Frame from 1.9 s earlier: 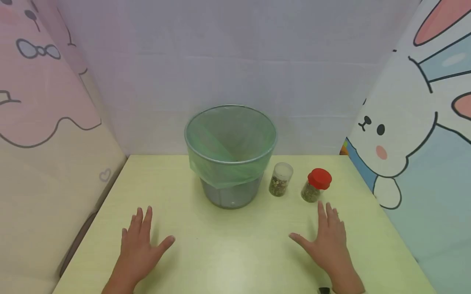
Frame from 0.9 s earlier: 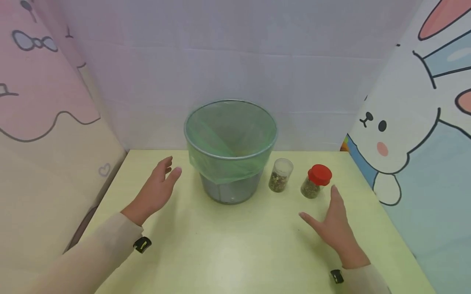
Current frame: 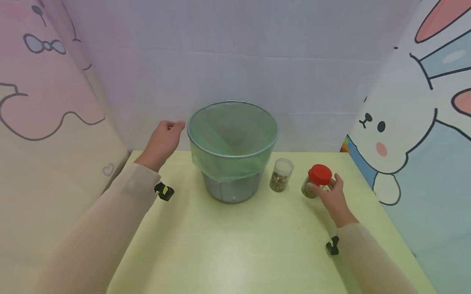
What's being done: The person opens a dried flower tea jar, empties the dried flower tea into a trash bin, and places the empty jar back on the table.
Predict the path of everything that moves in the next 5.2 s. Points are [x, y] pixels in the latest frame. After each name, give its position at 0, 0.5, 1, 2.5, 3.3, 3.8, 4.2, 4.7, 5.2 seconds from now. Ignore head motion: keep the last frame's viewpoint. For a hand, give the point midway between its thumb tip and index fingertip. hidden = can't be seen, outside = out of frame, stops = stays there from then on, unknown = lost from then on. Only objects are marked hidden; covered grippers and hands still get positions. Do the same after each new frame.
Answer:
clear plastic tea jar: [313, 185] [313, 185] [313, 185] [305, 188] [281, 188] [262, 196] [247, 205] [235, 215] [243, 212]
red jar lid: [319, 174] [320, 174] [319, 174] [313, 173] [288, 172] [267, 180] [248, 192] [234, 203] [244, 198]
left hand: [179, 122] [188, 126] [190, 130] [188, 127] stops
right hand: [323, 177] [316, 177] [311, 177] [302, 178] [275, 181] [255, 192] [238, 202] [225, 213] [232, 210]

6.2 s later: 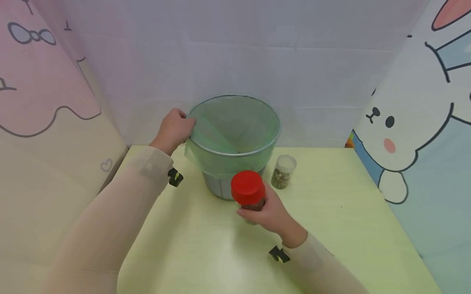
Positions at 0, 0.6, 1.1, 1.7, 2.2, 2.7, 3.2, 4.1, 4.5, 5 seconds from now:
clear plastic tea jar: [250, 203] [251, 201] [248, 201] [244, 206] [240, 208] [238, 203] [237, 205] [238, 214] [237, 210] [237, 209]
red jar lid: [248, 187] [246, 186] [239, 192] [234, 199] [229, 202] [226, 196] [227, 199] [229, 210] [227, 204] [221, 202]
left hand: [188, 120] [190, 116] [229, 178] [238, 199] [233, 196] [226, 193] [233, 195] [237, 210] [233, 201] [228, 198]
right hand: [240, 199] [238, 196] [234, 200] [230, 209] [227, 211] [227, 206] [228, 206] [223, 218] [224, 213] [226, 212]

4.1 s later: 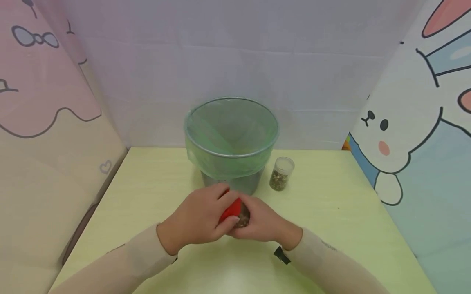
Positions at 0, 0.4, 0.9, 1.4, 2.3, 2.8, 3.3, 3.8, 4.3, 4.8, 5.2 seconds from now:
clear plastic tea jar: [238, 214] [237, 210] [237, 209] [239, 203] [252, 200] [258, 196] [260, 194] stops
red jar lid: [230, 208] [227, 203] [222, 201] [212, 199] [183, 205] [163, 206] [163, 210] stops
left hand: [237, 209] [234, 201] [229, 198] [219, 196] [185, 203] [166, 202] [168, 207] [170, 210] [167, 194] [168, 167] [169, 139]
right hand: [223, 217] [224, 213] [226, 212] [230, 209] [243, 203] [249, 199] [251, 196] stops

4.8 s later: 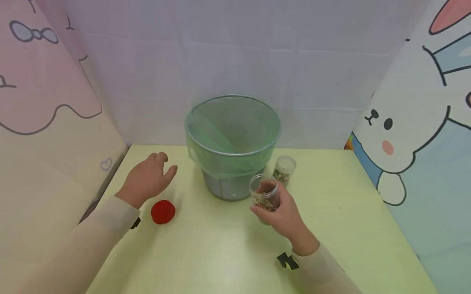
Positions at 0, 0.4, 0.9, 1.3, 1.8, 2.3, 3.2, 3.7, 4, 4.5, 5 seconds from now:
clear plastic tea jar: [265, 194] [265, 195] [262, 195] [261, 194] [261, 194] [265, 195] [276, 188] [293, 166] [297, 147] [297, 114] [296, 102]
left hand: [168, 166] [170, 138] [183, 122] [186, 116] [189, 123] [189, 120] [187, 114] stops
right hand: [256, 196] [256, 196] [254, 196] [253, 196] [252, 195] [255, 196] [267, 190] [284, 165] [287, 146] [288, 114] [288, 104]

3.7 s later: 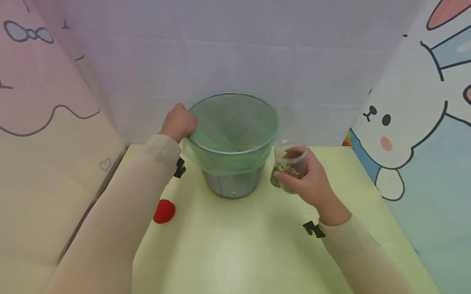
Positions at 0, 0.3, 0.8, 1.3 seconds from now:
clear plastic tea jar: [291, 164] [295, 145] [294, 112] [294, 100]
right hand: [282, 163] [285, 144] [285, 111] [286, 101]

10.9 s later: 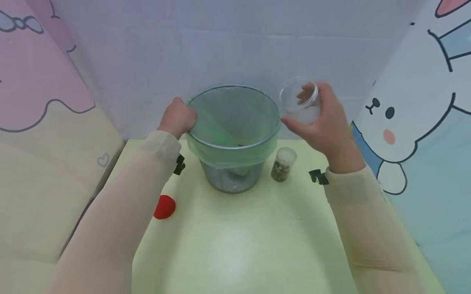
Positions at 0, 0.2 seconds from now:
clear plastic tea jar: [301, 101] [302, 116]
right hand: [293, 105] [292, 117]

